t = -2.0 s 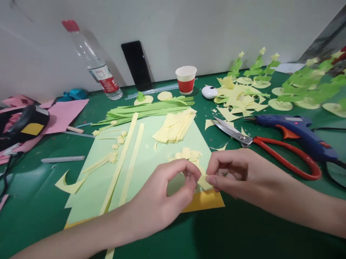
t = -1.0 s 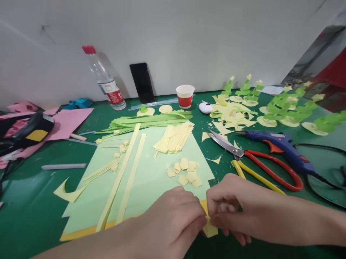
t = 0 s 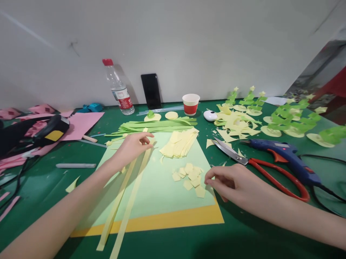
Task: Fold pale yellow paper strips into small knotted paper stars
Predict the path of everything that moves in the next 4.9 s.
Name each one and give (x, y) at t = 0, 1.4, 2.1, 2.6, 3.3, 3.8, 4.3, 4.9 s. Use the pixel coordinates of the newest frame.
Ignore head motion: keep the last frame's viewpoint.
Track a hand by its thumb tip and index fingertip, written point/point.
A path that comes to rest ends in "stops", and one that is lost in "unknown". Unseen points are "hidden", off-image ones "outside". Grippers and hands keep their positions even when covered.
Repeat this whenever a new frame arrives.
long pale yellow paper strip: (134, 193) (181, 181) (174, 177) (181, 185) (201, 186) (194, 185) (207, 183) (217, 184)
left hand: (154, 142)/(153, 140) (210, 152)/(208, 145) (201, 146)/(195, 134) (209, 160)/(206, 145) (202, 162)/(212, 133) (203, 155)/(209, 132) (201, 153)/(214, 133) (203, 150)/(208, 152)
right hand: (206, 181)/(207, 193) (206, 151)/(218, 152) (211, 157)/(213, 174) (195, 170)/(207, 165) (205, 156)/(209, 156) (203, 156)/(205, 155) (206, 156)/(215, 158) (205, 157)/(216, 154)

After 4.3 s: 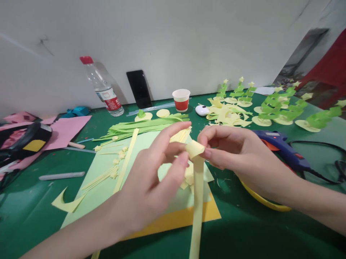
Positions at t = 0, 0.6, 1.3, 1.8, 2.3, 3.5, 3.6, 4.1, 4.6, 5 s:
long pale yellow paper strip: (198, 183) (209, 184) (206, 186) (209, 183) (211, 156) (202, 152) (202, 152) (209, 185) (207, 199) (211, 185)
left hand: (187, 152)/(200, 129) (190, 149)/(194, 151) (182, 153)/(187, 155) (183, 151)/(188, 159) (168, 128)/(184, 138) (186, 145)/(184, 140) (188, 149)/(186, 143) (199, 159)/(200, 155) (201, 170)/(208, 166) (202, 164)/(205, 188)
right hand: (194, 155)/(202, 157) (192, 157)/(203, 152) (190, 161)/(195, 156) (192, 151)/(196, 152) (201, 143)/(200, 134) (212, 152)/(204, 149) (203, 155)/(202, 155) (195, 164)/(201, 182) (190, 171)/(214, 187) (199, 158)/(214, 177)

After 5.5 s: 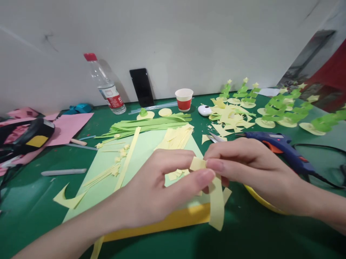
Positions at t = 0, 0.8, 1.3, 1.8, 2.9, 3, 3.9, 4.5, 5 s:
long pale yellow paper strip: (216, 191) (214, 197) (207, 195) (203, 189) (212, 191) (212, 192) (210, 198) (212, 198) (209, 210)
left hand: (212, 168)/(206, 204) (190, 149)/(184, 184) (199, 158)/(190, 183) (196, 155)/(195, 180) (201, 154)/(202, 164) (200, 160)/(200, 170) (201, 165)/(203, 173) (204, 161)/(204, 172) (214, 181)/(204, 199)
right hand: (197, 162)/(215, 193) (194, 168)/(212, 183) (197, 161)/(209, 179) (201, 161)/(210, 190) (204, 168)/(216, 187) (204, 170)/(215, 189) (200, 178)/(223, 194) (201, 177)/(226, 194) (206, 169)/(235, 191)

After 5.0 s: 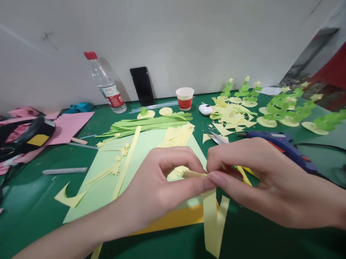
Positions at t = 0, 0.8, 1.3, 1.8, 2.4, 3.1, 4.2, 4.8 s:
long pale yellow paper strip: (211, 210) (207, 197) (209, 198) (204, 195) (210, 202) (212, 192) (206, 186) (211, 195)
left hand: (216, 180)/(205, 199) (213, 169)/(209, 195) (212, 169)/(204, 199) (201, 158)/(200, 190) (198, 158)/(190, 196) (202, 160)/(197, 189) (202, 165)/(208, 184) (199, 165)/(205, 194)
right hand: (208, 169)/(237, 191) (209, 157)/(234, 179) (207, 165)/(228, 191) (203, 169)/(227, 192) (197, 173)/(213, 203) (201, 162)/(228, 186) (207, 159)/(238, 178) (206, 170)/(242, 190)

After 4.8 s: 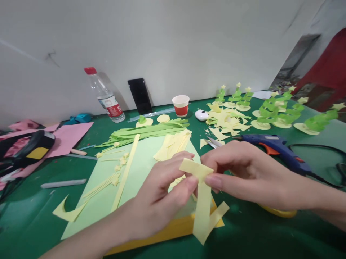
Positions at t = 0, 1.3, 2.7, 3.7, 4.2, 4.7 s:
long pale yellow paper strip: (204, 201) (204, 192) (164, 178) (164, 167) (162, 155) (194, 134)
left hand: (193, 173)/(200, 201) (184, 159)/(197, 144) (194, 156)/(190, 159) (197, 165)/(196, 161) (191, 155)/(196, 158) (190, 163)/(208, 166)
right hand: (199, 178)/(232, 195) (196, 161)/(211, 182) (191, 170)/(211, 192) (193, 165)/(210, 165) (193, 178)/(204, 178) (196, 168)/(215, 187)

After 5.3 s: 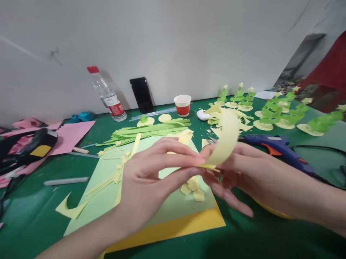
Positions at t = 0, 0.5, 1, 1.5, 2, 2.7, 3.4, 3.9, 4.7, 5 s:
long pale yellow paper strip: (224, 145) (204, 140) (202, 144) (202, 144) (202, 144) (207, 146) (206, 152) (198, 153) (205, 144) (192, 135)
left hand: (200, 168)/(217, 172) (201, 161)/(206, 170) (202, 165)/(209, 172) (198, 164)/(200, 178) (196, 164)/(199, 179) (199, 162)/(202, 185) (201, 172)/(203, 195) (188, 158)/(185, 187) (191, 162)/(185, 195) (189, 156)/(184, 181)
right hand: (203, 167)/(212, 183) (197, 171)/(206, 173) (201, 163)/(214, 176) (197, 165)/(209, 171) (197, 162)/(209, 169) (199, 164)/(218, 170) (198, 176)/(222, 181) (203, 156)/(211, 175) (207, 159)/(199, 179) (208, 162)/(205, 183)

